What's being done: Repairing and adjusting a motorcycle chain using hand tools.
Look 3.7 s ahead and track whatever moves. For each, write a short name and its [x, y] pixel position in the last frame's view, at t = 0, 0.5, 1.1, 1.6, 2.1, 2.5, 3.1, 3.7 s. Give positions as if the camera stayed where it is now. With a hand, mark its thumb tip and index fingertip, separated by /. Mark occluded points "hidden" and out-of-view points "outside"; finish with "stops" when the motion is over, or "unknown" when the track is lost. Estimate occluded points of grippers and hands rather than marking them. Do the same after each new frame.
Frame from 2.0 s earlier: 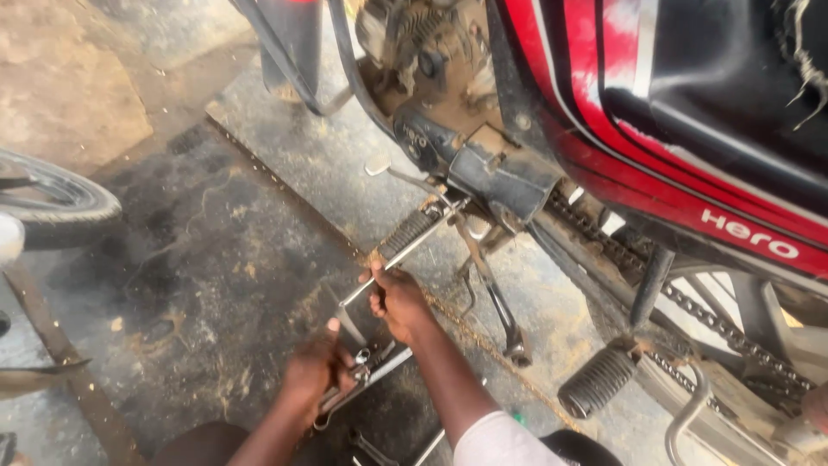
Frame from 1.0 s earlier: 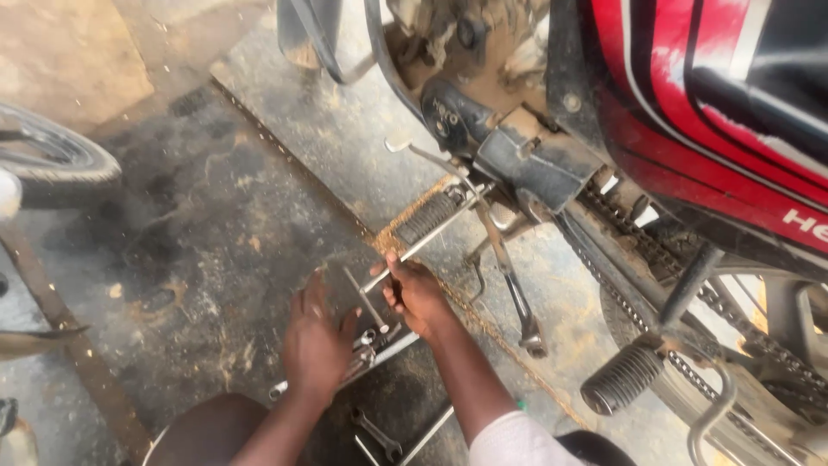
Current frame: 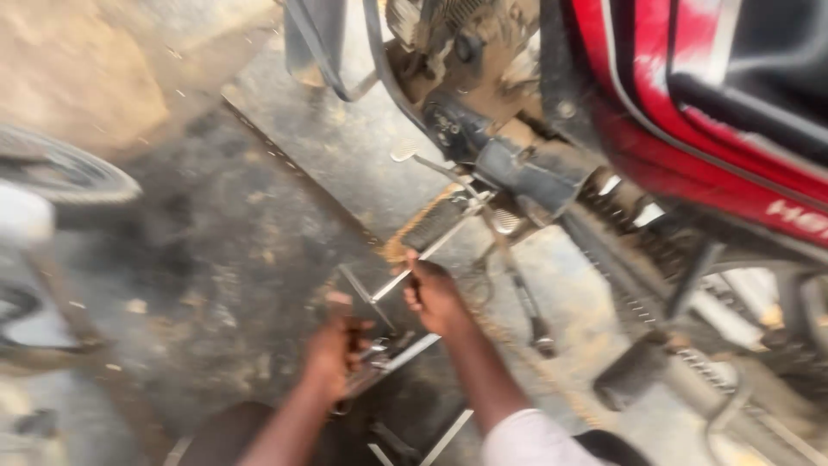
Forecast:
thin T-handle socket wrench: [418, 260] [408, 262] [413, 264] [425, 263] [416, 322] [414, 406] stops
black sprocket cover: [533, 171] [533, 171] [533, 171] [533, 171] [533, 171] [533, 171] [560, 205] [574, 336]
left hand: [332, 303]/[357, 324] [351, 316]/[352, 313] [443, 435]/[429, 465] outside/[430, 444] [443, 445]/[419, 435] [453, 339]/[452, 317] [446, 302]/[411, 234] [443, 266]/[430, 239]
right hand: [406, 253]/[394, 271] [402, 254]/[387, 278] [394, 265]/[392, 269] [417, 257]/[403, 262] [393, 335]/[386, 356] [521, 302]/[515, 293] [577, 201]/[582, 236] [610, 364]/[608, 401]

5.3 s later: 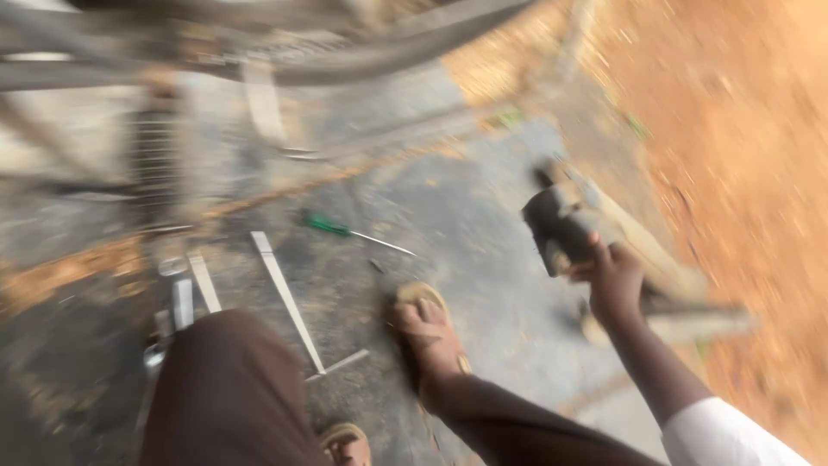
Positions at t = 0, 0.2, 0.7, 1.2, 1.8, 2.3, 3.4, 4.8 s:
thick T-handle socket wrench: [292, 311] [292, 311] [292, 311] [292, 311] [292, 311] [283, 318] outside outside
black sprocket cover: [560, 230] [695, 331] [624, 437] hidden hidden hidden hidden hidden
right hand: [593, 237]/[586, 251] [709, 345]/[704, 350] outside/[600, 450] [577, 304]/[572, 302] [385, 253]/[406, 254] [295, 222]/[294, 219] outside outside

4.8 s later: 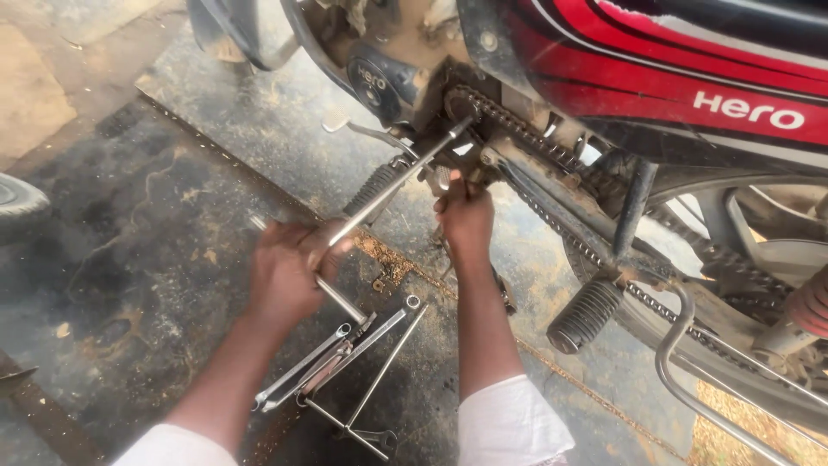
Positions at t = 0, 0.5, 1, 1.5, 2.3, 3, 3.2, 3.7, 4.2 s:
thick T-handle socket wrench: [382, 198] [383, 199] [374, 181] [383, 192] [371, 216] [379, 200] [382, 203] [389, 201] [391, 202]
left hand: [342, 234]/[346, 220] [353, 225]/[351, 215] [319, 210]/[329, 209] [299, 197]/[318, 189] [309, 271]/[327, 267] [334, 271]/[336, 236] [333, 276]/[341, 240] [332, 282]/[345, 236] [322, 257]/[345, 229]
right hand: [456, 175]/[443, 192] [454, 152]/[441, 185] [355, 225]/[340, 229] [328, 247]/[326, 282] [347, 221]/[334, 253] [370, 197]/[357, 217] [371, 199]/[358, 221] [370, 200]/[359, 220] [378, 199]/[368, 222]

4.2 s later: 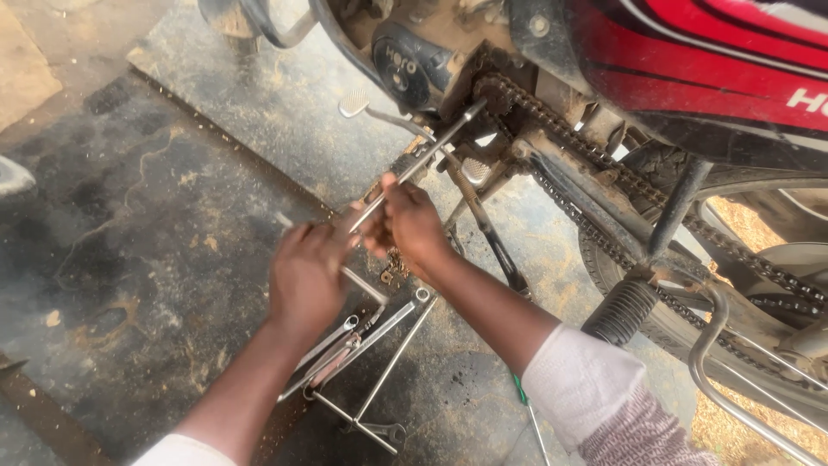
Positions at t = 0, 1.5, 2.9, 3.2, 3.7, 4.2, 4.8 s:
thick T-handle socket wrench: [395, 185] [387, 167] [377, 164] [372, 173] [369, 180] [367, 177] [345, 192]
left hand: [333, 238]/[359, 210] [351, 217]/[361, 175] [350, 200]/[348, 176] [348, 234]/[340, 228] [282, 219]/[302, 216] [214, 259]/[309, 316] [100, 268]/[167, 266]
right hand: [393, 180]/[381, 204] [409, 145]/[399, 142] [374, 206]/[370, 157] [248, 216]/[249, 223] [341, 202]/[340, 233] [350, 166]/[335, 194] [322, 204]/[309, 197]

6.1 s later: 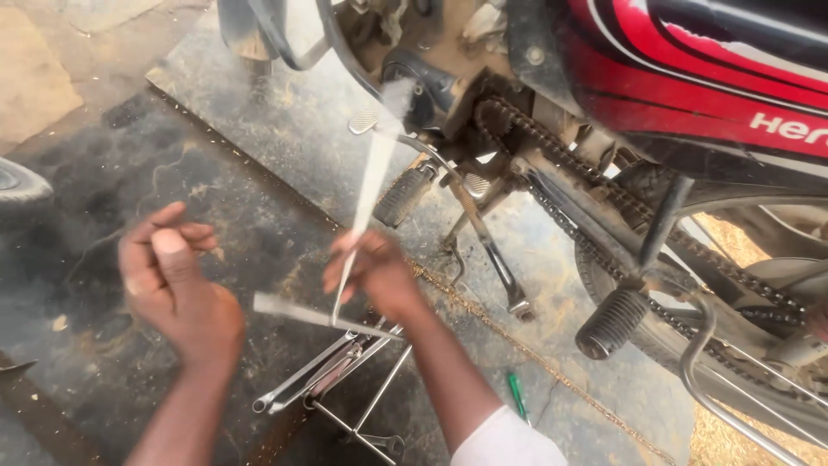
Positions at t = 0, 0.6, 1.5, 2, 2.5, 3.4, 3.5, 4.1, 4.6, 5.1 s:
thick T-handle socket wrench: [358, 227] [422, 195] [403, 173] [393, 177] [379, 214] [350, 417] hidden hidden hidden hidden
left hand: [174, 231]/[189, 217] [259, 236]/[236, 203] [188, 250]/[220, 258] [170, 250]/[206, 247] [170, 245]/[196, 234] [420, 232]/[407, 209] [466, 197]/[455, 179] [476, 151]/[466, 149] [441, 149]/[451, 157] [460, 130]/[472, 149]
right hand: [344, 251]/[331, 252] [409, 186]/[386, 197] [366, 185]/[349, 190] [362, 186]/[340, 181] [350, 223]/[343, 230] [425, 339]/[429, 322] [501, 310]/[510, 295] [535, 329]/[531, 320] [541, 320]/[538, 311] [530, 302]/[531, 285]

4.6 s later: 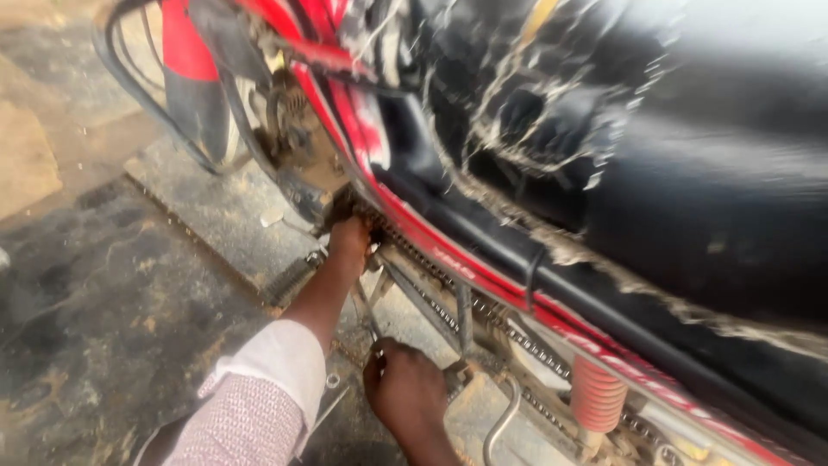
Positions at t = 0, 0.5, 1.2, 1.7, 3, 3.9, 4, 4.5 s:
left hand: [361, 219]/[369, 226] [363, 205]/[371, 221] [363, 201]/[370, 220] [368, 217]/[359, 201] [364, 205]/[354, 204] [367, 204]/[357, 201] [369, 204]/[360, 203] [362, 212]/[363, 202]
right hand: [375, 361]/[379, 353] [365, 345]/[375, 331] [364, 336]/[377, 328] [363, 337]/[374, 326] [363, 337]/[374, 328] [361, 339]/[375, 326] [362, 337]/[376, 324] [345, 294]/[374, 257]

